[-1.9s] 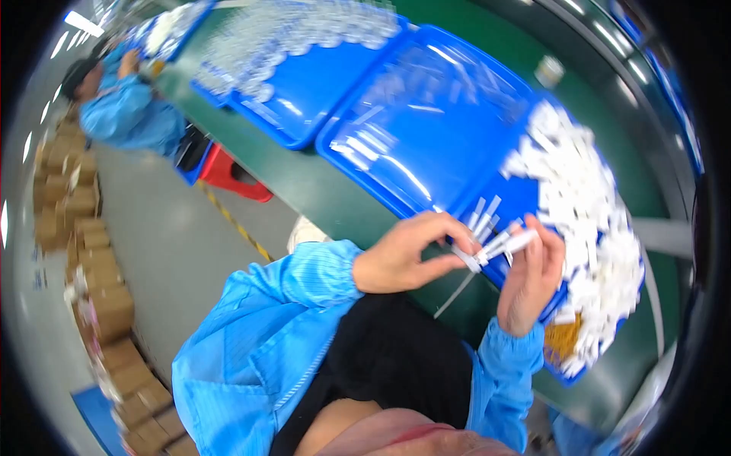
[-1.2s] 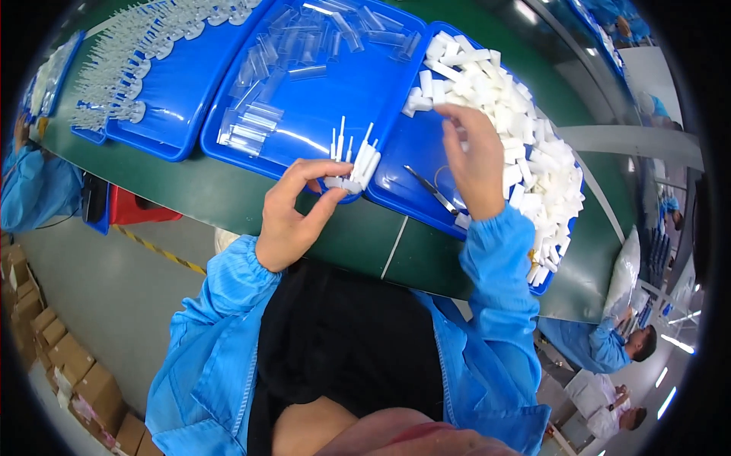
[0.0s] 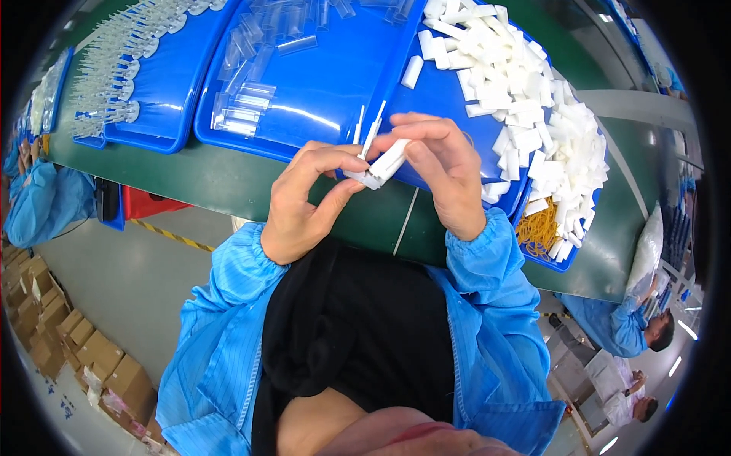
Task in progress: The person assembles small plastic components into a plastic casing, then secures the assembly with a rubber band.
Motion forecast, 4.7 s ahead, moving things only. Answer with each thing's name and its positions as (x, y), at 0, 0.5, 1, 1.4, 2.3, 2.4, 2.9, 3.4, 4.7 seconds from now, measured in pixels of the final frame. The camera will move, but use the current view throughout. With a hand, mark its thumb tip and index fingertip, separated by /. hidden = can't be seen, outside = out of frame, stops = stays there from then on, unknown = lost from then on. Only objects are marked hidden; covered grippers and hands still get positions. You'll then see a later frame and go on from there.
white pronged plastic holder: (368, 169) (356, 160) (378, 181) (381, 182) (376, 155) (378, 156) (400, 181) (395, 179) (369, 157)
white foam block: (391, 158) (376, 149) (398, 171) hidden hidden hidden hidden hidden hidden
white foam block: (412, 72) (417, 93) (420, 115) (404, 145) hidden hidden hidden hidden hidden
white foam block: hidden hidden hidden hidden (489, 183) (491, 181) (447, 139) (429, 158) hidden
left hand: (357, 181)/(359, 162) (352, 176)/(344, 142) (364, 198)/(385, 176) (366, 196)/(387, 178) (361, 175)/(379, 161) (362, 177)/(380, 165) (369, 208)/(401, 204) (371, 211)/(399, 203) (359, 179)/(369, 172)
right hand: (412, 146)/(399, 126) (428, 79)/(416, 70) (431, 103)/(425, 88) (423, 123)/(417, 115) (499, 185)/(491, 167) (498, 182)/(495, 160) (465, 131)/(452, 112) (440, 145)/(436, 133) (499, 176)/(495, 173)

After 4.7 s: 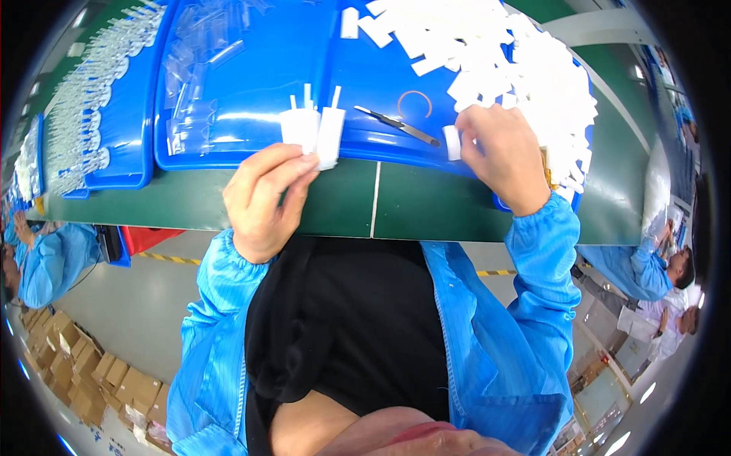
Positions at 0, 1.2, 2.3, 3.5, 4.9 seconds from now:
white pronged plastic holder: (312, 141) (353, 157) (331, 148) (347, 164) (345, 153)
white foam block: hidden (401, 100) (349, 134) hidden hidden
white foam block: hidden hidden hidden (367, 168) (358, 154)
left hand: (310, 166)/(311, 157) (334, 192)/(350, 174) (318, 186)/(335, 167) (336, 207)/(344, 195) (335, 189)/(336, 153)
right hand: (471, 129)/(466, 126) (411, 90)/(399, 69) (440, 36)/(446, 29) (362, 131)/(365, 120) (373, 144)/(361, 114)

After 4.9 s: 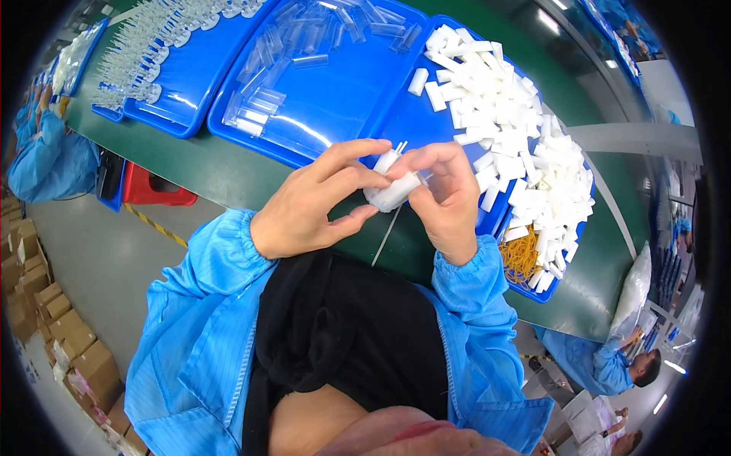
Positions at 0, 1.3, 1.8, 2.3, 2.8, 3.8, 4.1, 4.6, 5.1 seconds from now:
white pronged plastic holder: (388, 186) (283, 155) (326, 156) (330, 151) (327, 156) (322, 157) (326, 160) (333, 159) (351, 158)
clear plastic sleeve: hidden (343, 102) (391, 148) (394, 159) (385, 159) (369, 165) (374, 159) (385, 166) (400, 167)
left hand: (367, 212)/(384, 182) (293, 171)/(283, 143) (334, 176)/(328, 149) (346, 167)/(334, 140) (340, 163)/(338, 143) (335, 166)/(333, 147) (336, 170)/(336, 153) (345, 183)/(347, 148) (327, 169)/(333, 134)
right hand: (411, 187)/(414, 160) (349, 110)/(341, 92) (406, 155)/(412, 117) (384, 167)/(412, 148) (374, 175)/(405, 157) (370, 175)/(391, 156) (373, 163)/(393, 144) (378, 170)/(394, 151) (392, 170)/(409, 152)

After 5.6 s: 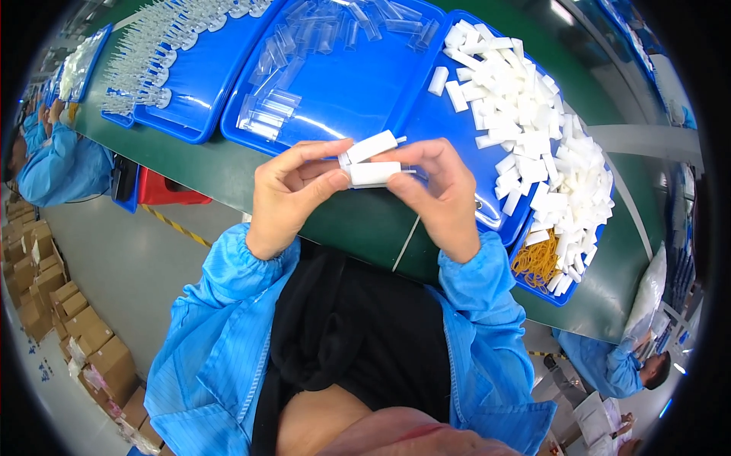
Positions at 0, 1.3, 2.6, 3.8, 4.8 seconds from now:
white pronged plastic holder: (368, 163) (333, 159) (319, 164) (357, 176) (360, 176)
clear plastic sleeve: hidden hidden (397, 131) (413, 168) (403, 183)
left hand: (346, 175)/(346, 139) (339, 175)/(332, 146) (328, 178)/(319, 154) (356, 194)/(356, 170) (358, 187)/(364, 166)
right hand: (394, 176)/(400, 153) (389, 170)/(387, 142) (397, 122)/(409, 104) (413, 156)/(409, 153) (381, 175)/(391, 164)

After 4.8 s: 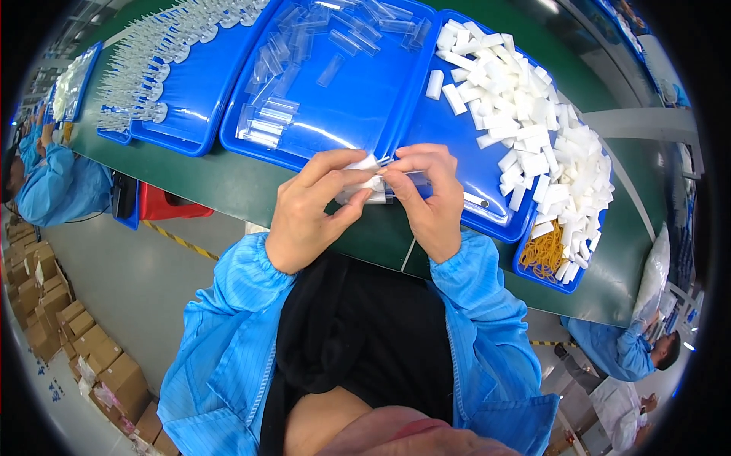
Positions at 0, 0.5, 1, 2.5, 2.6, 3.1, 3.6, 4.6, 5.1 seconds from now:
white pronged plastic holder: (364, 180) (371, 172) (376, 176) (310, 169) (320, 169) (347, 176) (348, 179) (363, 166) (364, 175)
clear plastic sleeve: (407, 184) (410, 173) (390, 187) hidden hidden hidden hidden hidden hidden
clear plastic sleeve: hidden hidden hidden (375, 102) (387, 126) (409, 170) (398, 179) (405, 164) (383, 183)
left hand: (363, 191)/(368, 170) (358, 188)/(365, 164) (362, 190)/(354, 162) (319, 182)/(308, 160) (328, 183)/(318, 162) (353, 187)/(346, 166) (350, 184)/(349, 169) (348, 184)/(353, 160) (353, 194)/(345, 159)
right hand: (385, 178)/(394, 166) (406, 163)/(410, 152) (390, 181)/(403, 165) (361, 105)/(375, 78) (374, 128)/(396, 92) (383, 175)/(418, 156) (381, 178)/(411, 158) (399, 164)/(417, 148) (385, 183)/(401, 163)

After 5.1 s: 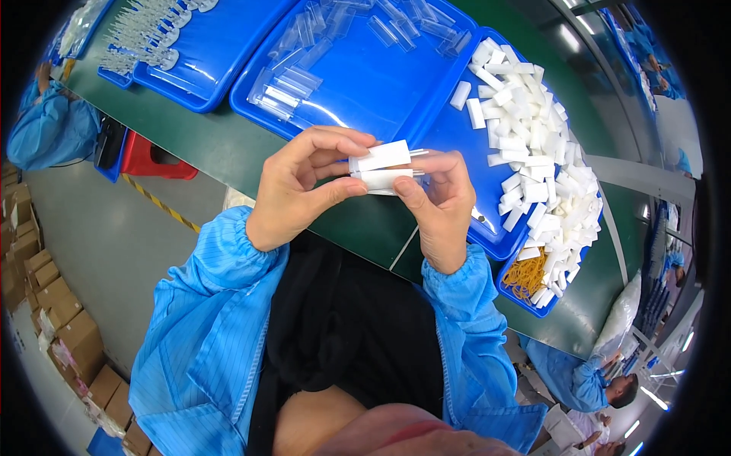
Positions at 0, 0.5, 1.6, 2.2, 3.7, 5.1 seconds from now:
white pronged plastic holder: (379, 168) (380, 178) (335, 148) (358, 160) (356, 170) (365, 173)
clear plastic sleeve: hidden hidden hidden (417, 160) (415, 173) (403, 184)
left hand: (364, 184)/(364, 147) (362, 193)/(364, 155) (333, 159)/(327, 143) (361, 168)/(357, 151) (370, 171)/(362, 155) (362, 173)/(365, 162)
right hand: (397, 179)/(416, 163) (393, 194)/(412, 172) (388, 75)/(385, 60) (406, 162)/(435, 135) (401, 177)/(428, 163) (390, 183)/(416, 165)

